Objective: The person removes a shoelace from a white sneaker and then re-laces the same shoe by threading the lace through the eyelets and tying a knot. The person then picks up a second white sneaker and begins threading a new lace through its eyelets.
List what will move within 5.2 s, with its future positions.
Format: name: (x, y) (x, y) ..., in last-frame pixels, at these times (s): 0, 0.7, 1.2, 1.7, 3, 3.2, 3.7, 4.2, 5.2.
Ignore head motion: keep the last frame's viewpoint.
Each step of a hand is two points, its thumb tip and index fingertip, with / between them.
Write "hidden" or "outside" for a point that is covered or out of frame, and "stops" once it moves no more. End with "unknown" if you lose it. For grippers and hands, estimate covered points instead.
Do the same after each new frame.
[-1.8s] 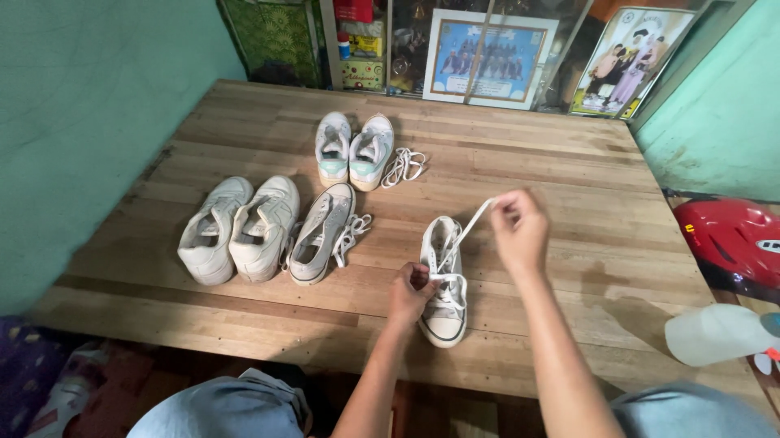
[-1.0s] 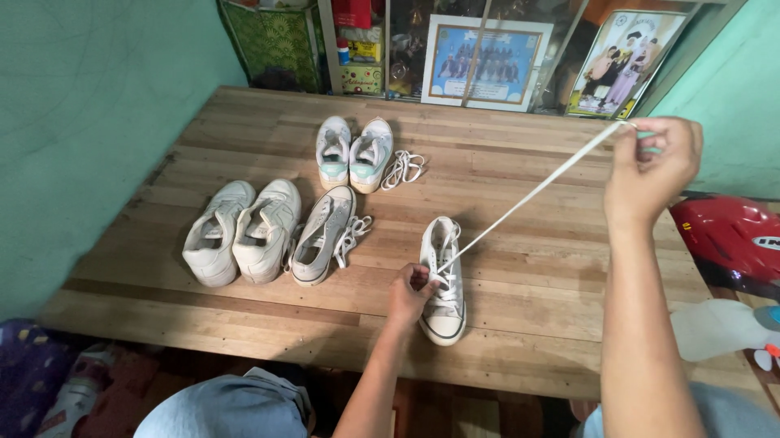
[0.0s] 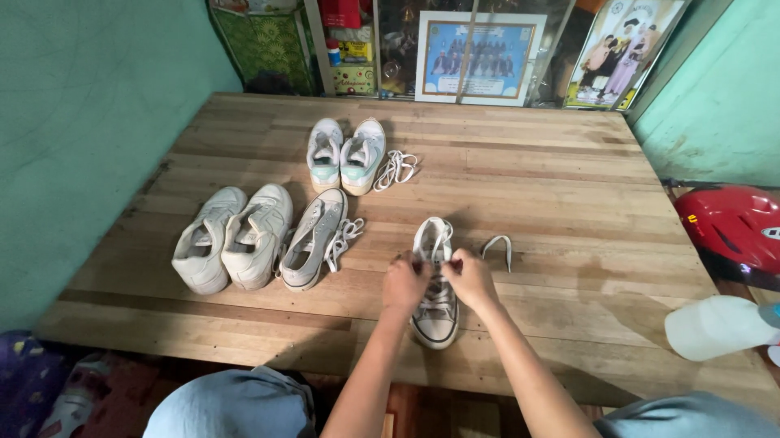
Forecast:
white shoelace: (439, 273) (439, 270) (441, 268) (445, 248) (434, 265) (435, 265) (442, 265) (444, 276) (442, 274)
left hand: (428, 263)/(414, 262) (426, 268)/(421, 257) (433, 271)/(431, 264) (433, 244)/(430, 241) (429, 250)/(428, 254) (434, 251)/(431, 251) (443, 263)/(442, 255) (439, 265)/(439, 261) (436, 264)/(439, 258)
right hand: (444, 263)/(454, 264) (442, 264)/(447, 273) (452, 262)/(456, 273) (515, 230)/(506, 239) (444, 244)/(441, 232) (446, 245)/(443, 237) (448, 257)/(448, 256) (462, 262)/(462, 261) (452, 268)/(448, 262)

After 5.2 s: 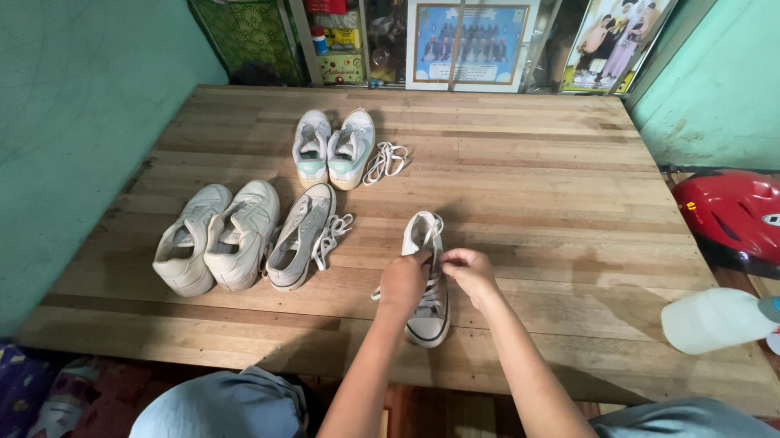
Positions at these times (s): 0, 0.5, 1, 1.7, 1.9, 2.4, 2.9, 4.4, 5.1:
white shoelace: (433, 274) (432, 275) (422, 258) (409, 260) (415, 262) (428, 267) (429, 270) (427, 269) (404, 257)
left hand: (426, 264)/(429, 257) (425, 257)/(422, 259) (352, 211)/(348, 213) (303, 219)/(301, 215) (372, 241)/(368, 241) (430, 285)/(426, 269) (423, 277)/(423, 265) (422, 252)/(411, 243) (302, 227)/(304, 237)

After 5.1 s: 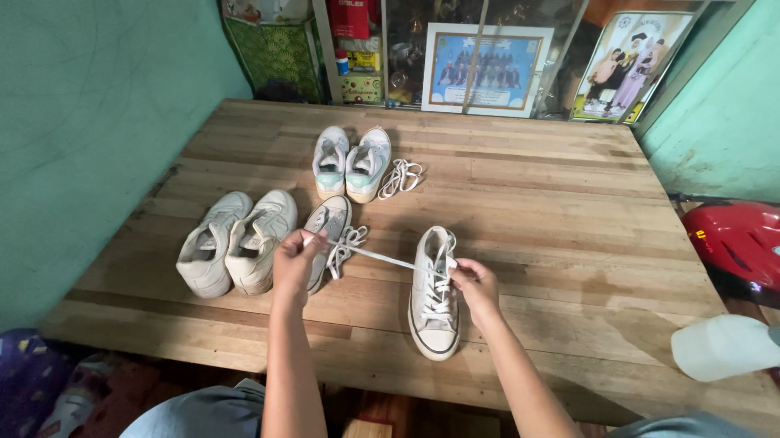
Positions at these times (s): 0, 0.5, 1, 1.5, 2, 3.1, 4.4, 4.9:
white canvas sneaker with black trim: (435, 293) (432, 294) (438, 295) (439, 295) (435, 295) (432, 292) (429, 310) (429, 310)
white shoelace: (417, 268) (427, 277) (443, 282) (444, 283) (445, 274) (439, 279) (431, 296) (427, 306)
left hand: (322, 233)/(322, 243) (390, 224)/(391, 222) (437, 270)/(436, 274) (437, 272)/(438, 274) (434, 268)/(424, 266) (418, 269)/(407, 259) (436, 249)/(436, 236) (375, 228)/(396, 231)
right hand: (451, 270)/(451, 262) (452, 271)/(452, 263) (453, 274)/(449, 263) (454, 272)/(449, 267) (512, 259)/(508, 258) (492, 267)/(490, 261) (444, 260)/(436, 240) (444, 267)/(438, 252)

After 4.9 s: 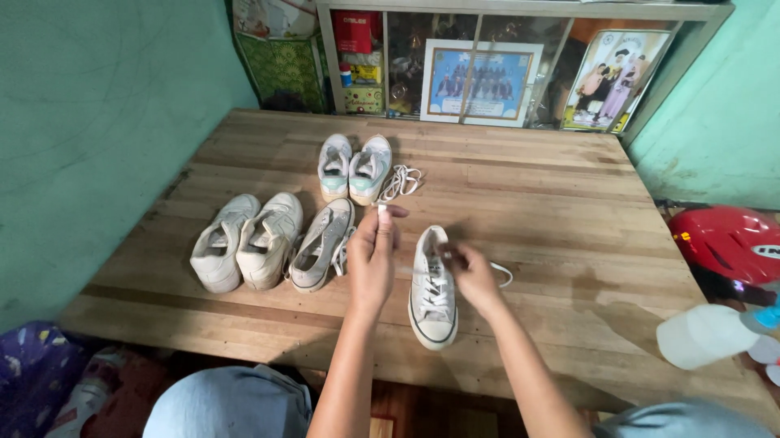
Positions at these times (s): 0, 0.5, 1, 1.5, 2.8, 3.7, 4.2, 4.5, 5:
white shoelace: (433, 281) (428, 282) (429, 283) (433, 284) (451, 271) (429, 279) (429, 281) (429, 276) (419, 253)
left hand: (388, 214)/(406, 217) (402, 258)/(402, 256) (416, 266)/(414, 267) (428, 261)/(421, 259) (421, 264)/(415, 264) (421, 264)/(416, 262) (418, 262)/(415, 260) (402, 257)/(402, 254) (298, 217)/(297, 217)
right hand: (446, 258)/(439, 244) (436, 270)/(433, 263) (433, 272)/(433, 266) (435, 268)/(436, 262) (488, 229)/(485, 226) (427, 257)/(425, 253) (425, 257)/(424, 253) (430, 251)/(429, 249) (448, 252)/(445, 251)

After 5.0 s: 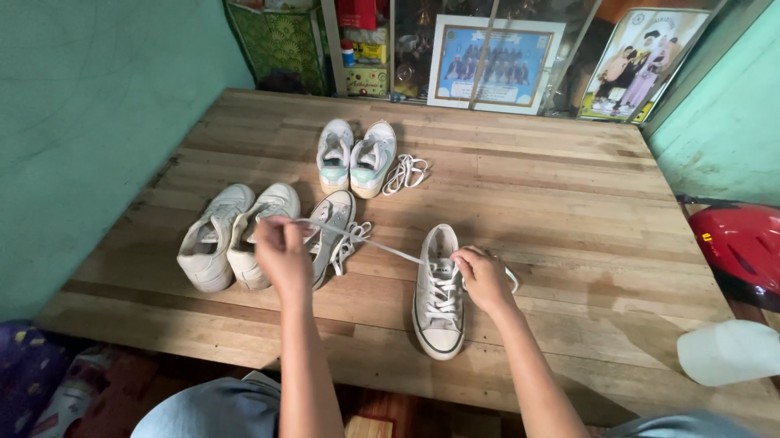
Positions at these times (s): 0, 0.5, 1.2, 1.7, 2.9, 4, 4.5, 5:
white shoelace: (425, 264) (434, 277) (440, 287) stops
left hand: (288, 219)/(287, 220) (342, 242)/(338, 239) (473, 352)/(411, 308) (460, 348)/(409, 305) (464, 347)/(409, 307) (426, 267)/(424, 262) (432, 280)/(431, 270) (432, 277)/(432, 273)
right hand: (456, 259)/(453, 257) (462, 264)/(459, 256) (435, 262)/(437, 254) (431, 266)/(447, 272) (442, 251)/(446, 253) (448, 277)/(446, 274) (450, 284)/(454, 279) (449, 281)/(452, 278)

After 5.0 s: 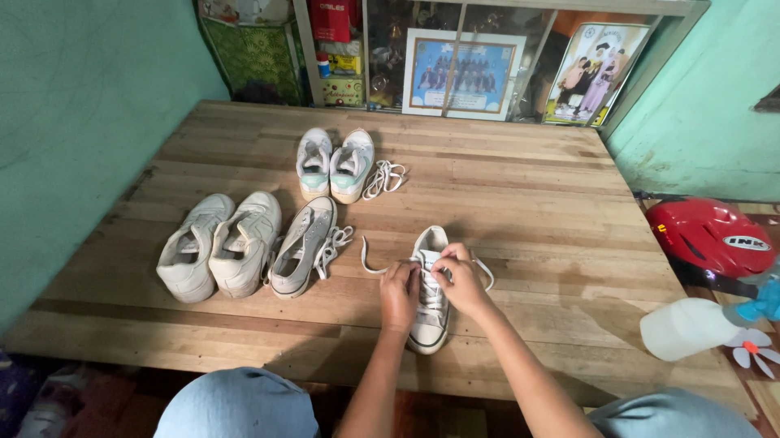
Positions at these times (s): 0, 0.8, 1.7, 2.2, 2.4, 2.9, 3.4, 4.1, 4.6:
left hand: (417, 270)/(417, 266) (420, 271)/(421, 266) (415, 271)/(415, 264) (418, 271)/(415, 266) (417, 270)/(413, 269) (427, 279)/(414, 273) (426, 281)/(415, 270) (410, 257)/(407, 254) (389, 267)/(378, 270)
right hand: (433, 274)/(436, 271) (435, 275)/(435, 270) (428, 276)/(434, 274) (428, 270)/(429, 263) (426, 270)/(427, 264) (429, 266)/(430, 259) (430, 265)/(433, 258) (425, 260)/(431, 255) (443, 283)/(449, 284)

